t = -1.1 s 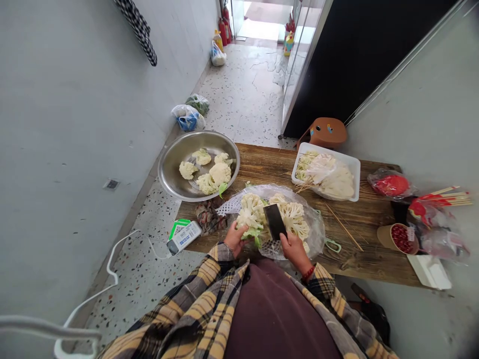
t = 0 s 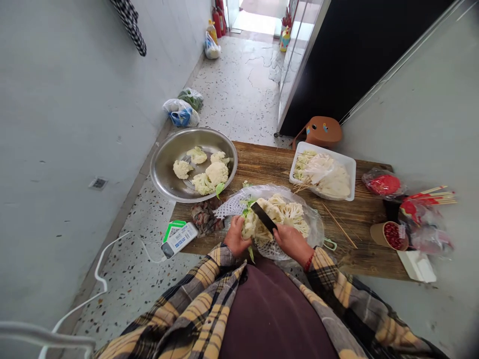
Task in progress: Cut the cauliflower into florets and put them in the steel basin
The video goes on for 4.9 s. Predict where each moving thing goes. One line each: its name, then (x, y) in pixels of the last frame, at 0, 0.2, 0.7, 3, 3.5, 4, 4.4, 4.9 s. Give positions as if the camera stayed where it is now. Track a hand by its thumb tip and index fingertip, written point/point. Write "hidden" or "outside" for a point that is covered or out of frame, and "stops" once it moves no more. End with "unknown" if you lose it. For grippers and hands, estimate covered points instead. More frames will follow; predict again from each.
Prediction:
black cleaver: (264, 217) (259, 211) (257, 213) hidden (306, 222) (350, 238) (330, 228) (334, 228)
cauliflower floret: hidden hidden hidden hidden (271, 217) (271, 217) (274, 211) (242, 197)
left hand: (249, 238)/(250, 223) (249, 238)/(250, 223) (252, 238)/(252, 223) (142, 222)/(142, 221) (192, 209)/(194, 207) (242, 211)/(240, 198) (279, 229)/(282, 207) (249, 200)/(236, 189)
right hand: (274, 231)/(275, 233) (268, 224)/(268, 227) (267, 227)/(266, 230) unknown

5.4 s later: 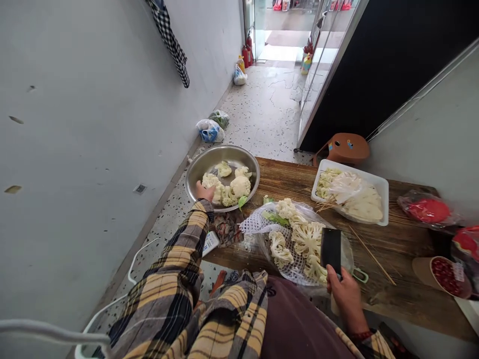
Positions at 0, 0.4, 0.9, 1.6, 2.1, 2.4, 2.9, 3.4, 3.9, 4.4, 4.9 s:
black cleaver: (335, 248) (310, 243) (315, 245) (327, 252) (338, 249) (346, 255) (351, 268) (338, 255) (333, 257) (347, 267) (358, 270)
cauliflower floret: (234, 197) (211, 188) stops
cauliflower floret: (287, 209) (287, 209) (287, 209) (291, 204) (263, 189) (241, 177) stops
cauliflower floret: hidden hidden hidden hidden (304, 219) (304, 219) (302, 220) (286, 210) (229, 175) (235, 188) (235, 188)

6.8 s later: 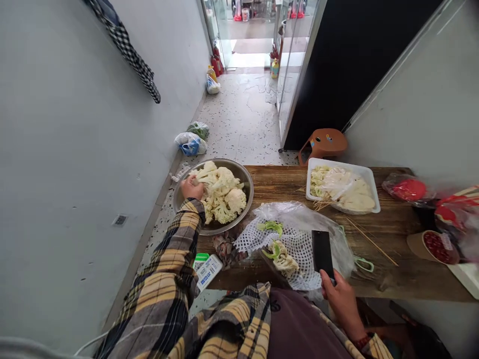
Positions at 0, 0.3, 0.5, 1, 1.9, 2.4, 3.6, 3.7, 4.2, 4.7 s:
black cleaver: (322, 252) (320, 250) (315, 248) (319, 255) (319, 253) (321, 253) (357, 249) (355, 250) (357, 255) (309, 239)
stalky cauliflower floret: (284, 259) (284, 259) (284, 259) (289, 257) (219, 197) (216, 206) stops
green cauliflower stalk: (270, 226) (270, 226) (270, 226) (270, 226) (270, 226) (270, 226) (262, 212) (268, 219) (277, 239) hidden
right hand: (320, 271)/(321, 280) (320, 269)/(320, 276) (315, 267)/(314, 273) (318, 273)/(317, 279) (319, 271)/(319, 278) (321, 271)/(322, 280) (359, 271)/(356, 262) (358, 272)/(355, 264) (361, 274)/(358, 266) (321, 265)/(316, 251)

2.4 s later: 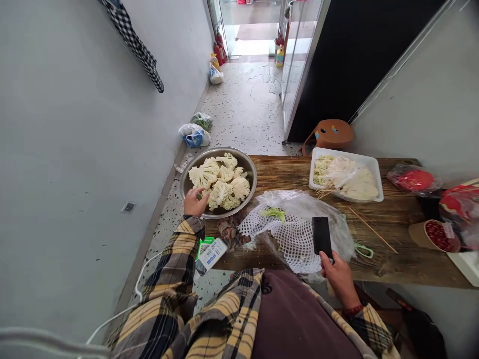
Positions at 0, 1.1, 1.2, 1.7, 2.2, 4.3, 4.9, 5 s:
black cleaver: (322, 237) (357, 234) (356, 235) (357, 240) (310, 224) (347, 227) (333, 238) (332, 238)
green cauliflower stalk: (274, 213) (266, 199) (272, 206) (280, 226) hidden hidden (294, 234) (294, 234)
left hand: (208, 194)/(205, 190) (273, 204)/(273, 207) (277, 209)/(278, 211) (278, 224)/(280, 223) unknown
right hand: (321, 253)/(322, 262) (359, 253)/(356, 246) (357, 254)/(355, 248) (360, 257)/(357, 250) (321, 248)/(317, 235) (352, 249)/(348, 241) (333, 252)/(334, 249) (332, 250)/(333, 248)

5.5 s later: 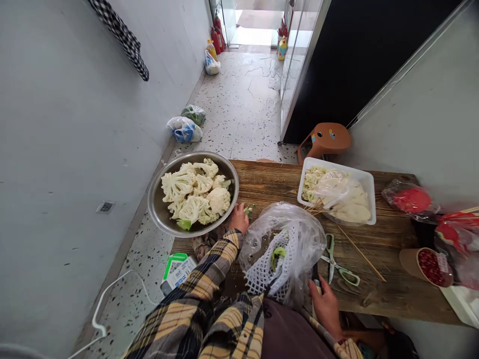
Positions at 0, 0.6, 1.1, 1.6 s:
small green cauliflower scrap: (248, 210) (223, 212) (190, 213) hidden
left hand: (249, 216)/(248, 205) (255, 211)/(258, 211) (197, 210)/(197, 211) (185, 202)/(185, 194)
right hand: (310, 278)/(312, 275) (308, 278)/(310, 273) (312, 286)/(315, 279) (312, 289)/(317, 277)

